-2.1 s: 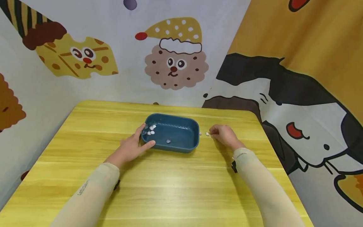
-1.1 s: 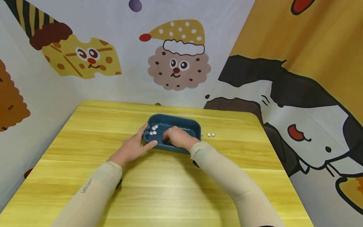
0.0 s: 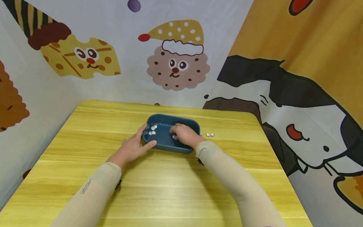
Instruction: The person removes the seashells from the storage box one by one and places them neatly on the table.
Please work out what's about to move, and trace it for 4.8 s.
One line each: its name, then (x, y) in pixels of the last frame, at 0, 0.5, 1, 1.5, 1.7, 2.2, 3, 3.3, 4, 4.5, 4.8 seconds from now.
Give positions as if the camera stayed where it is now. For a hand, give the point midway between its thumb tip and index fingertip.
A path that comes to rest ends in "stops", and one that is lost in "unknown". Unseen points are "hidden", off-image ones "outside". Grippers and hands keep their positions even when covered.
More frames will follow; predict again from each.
small purple-grey seashell: (174, 137) (188, 131) (203, 125) (218, 118) (224, 133) (217, 134) stops
right hand: (172, 137) (175, 139) (180, 142) (219, 124) (224, 132) (217, 134) (152, 133) (152, 134) (169, 136) (171, 136) (173, 134)

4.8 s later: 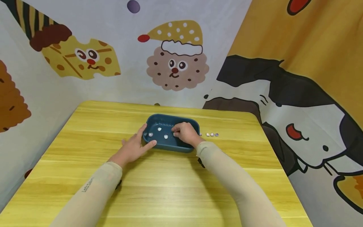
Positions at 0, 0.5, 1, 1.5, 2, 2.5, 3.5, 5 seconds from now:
small white seashell: hidden hidden hidden (190, 123) (218, 129) (219, 133) stops
right hand: (173, 133) (176, 133) (177, 136) (189, 125) (219, 129) (218, 132) (218, 130) (168, 135)

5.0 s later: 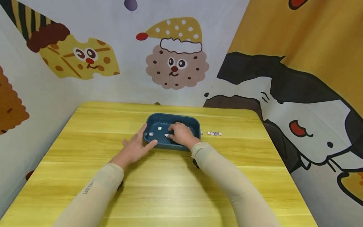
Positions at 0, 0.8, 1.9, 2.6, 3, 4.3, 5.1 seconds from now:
small white seashell: (167, 135) (166, 135) (165, 137) (166, 136) (172, 128) (239, 134) (229, 133)
right hand: (168, 134) (165, 135) (164, 136) (165, 135) (172, 127) (240, 135) (231, 132)

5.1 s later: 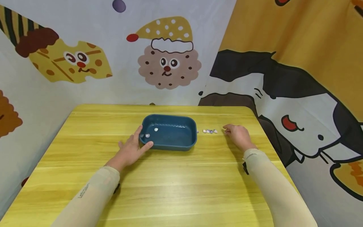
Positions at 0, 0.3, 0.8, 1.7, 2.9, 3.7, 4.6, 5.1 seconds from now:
small white seashell: (156, 129) (156, 129) (156, 129) (156, 129) hidden (151, 132) (222, 122) (217, 130)
right hand: (226, 129) (227, 130) (235, 130) (244, 127) (149, 135) (152, 134) (222, 121) (217, 126)

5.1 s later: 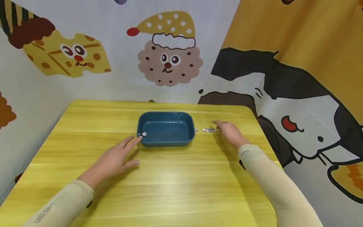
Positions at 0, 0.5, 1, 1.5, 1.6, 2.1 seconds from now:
small pale lilac seashell: (144, 134) (144, 134) (148, 133) (153, 131) (167, 123) hidden
right hand: (217, 126) (203, 120) (144, 139) (155, 131) (169, 124) unknown

